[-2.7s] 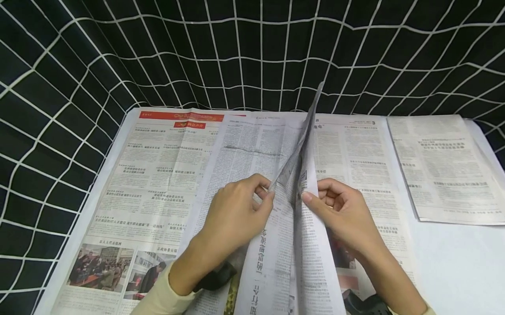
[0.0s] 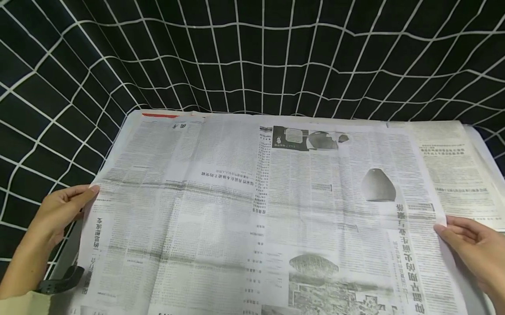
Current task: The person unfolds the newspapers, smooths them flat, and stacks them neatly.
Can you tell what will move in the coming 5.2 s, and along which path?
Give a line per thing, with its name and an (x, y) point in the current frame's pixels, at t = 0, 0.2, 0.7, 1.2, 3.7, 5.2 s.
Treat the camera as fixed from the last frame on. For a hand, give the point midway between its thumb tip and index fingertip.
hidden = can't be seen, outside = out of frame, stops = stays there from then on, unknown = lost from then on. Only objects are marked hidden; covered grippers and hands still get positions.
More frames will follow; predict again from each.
black-and-white newspaper with pottery pictures: (260, 214) (256, 214) (248, 210) (249, 208) (254, 201) (254, 201)
left hand: (125, 186) (121, 186) (116, 191) (122, 190) (199, 180) (217, 193)
right hand: (438, 218) (433, 216) (414, 212) (411, 211) unknown

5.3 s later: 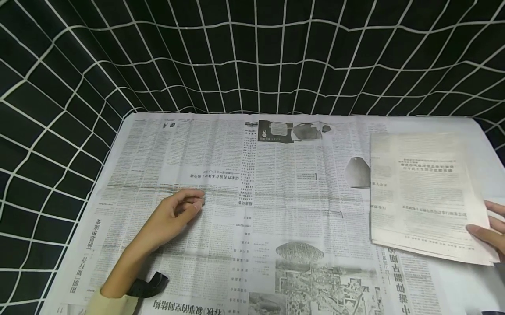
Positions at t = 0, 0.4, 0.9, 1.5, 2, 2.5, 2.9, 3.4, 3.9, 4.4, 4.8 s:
cream newspaper with red and orange pages: hidden (385, 213) (360, 224) (324, 236) (289, 241) (278, 244) (277, 244) (281, 245) (294, 251) (298, 247) (306, 252)
left hand: (219, 197) (246, 210) (269, 225) (290, 236) (312, 246) (313, 254) (308, 249) (304, 252) (260, 251) (234, 241) (239, 245)

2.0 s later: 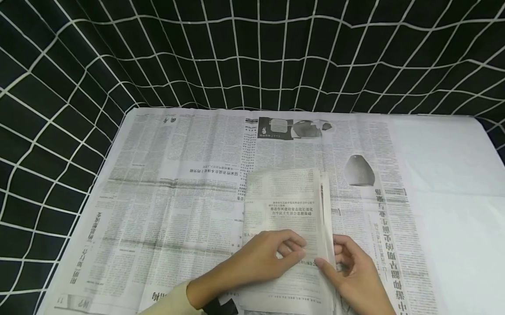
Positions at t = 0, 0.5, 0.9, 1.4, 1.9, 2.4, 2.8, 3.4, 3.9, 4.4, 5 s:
cream newspaper with red and orange pages: (288, 238) (277, 240) (276, 241) (280, 242) (293, 247) (297, 244) (305, 249) (306, 250) (306, 249) (306, 252) (305, 242)
left hand: (311, 242) (311, 250) (307, 245) (303, 249) (259, 246) (233, 236) (239, 240) (238, 237) (238, 240) (236, 236) (226, 202)
right hand: (323, 240) (308, 247) (305, 247) (311, 247) (349, 243) (386, 251) (400, 257) (400, 259) (403, 259) (397, 251) (403, 216)

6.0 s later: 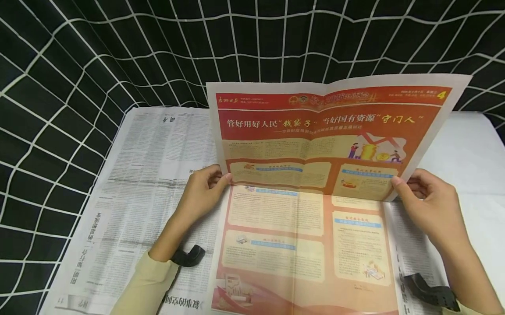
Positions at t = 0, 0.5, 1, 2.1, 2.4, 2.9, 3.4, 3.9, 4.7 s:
cream newspaper with red and orange pages: (306, 194) (308, 200) (308, 204) (309, 201) (310, 201) (305, 200) (300, 206) (292, 208) (280, 210)
left hand: (245, 175) (247, 176) (249, 186) (252, 189) (252, 188) (251, 187) (265, 194) (264, 196) (232, 198)
right hand: (394, 175) (390, 179) (386, 181) (353, 187) (305, 195) (268, 191) (258, 190) (271, 193) (328, 197)

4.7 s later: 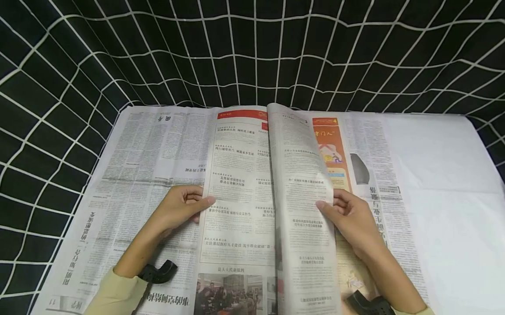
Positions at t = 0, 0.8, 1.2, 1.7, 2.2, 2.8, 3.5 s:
cream newspaper with red and orange pages: (276, 208) (272, 209) (283, 206) (278, 203) (259, 204) (249, 201) (248, 201)
left hand: (229, 197) (201, 192) (188, 187) (154, 183) (136, 184) (130, 181) (135, 183)
right hand: (322, 195) (361, 192) (382, 187) (407, 190) (417, 200) (408, 201) (406, 202)

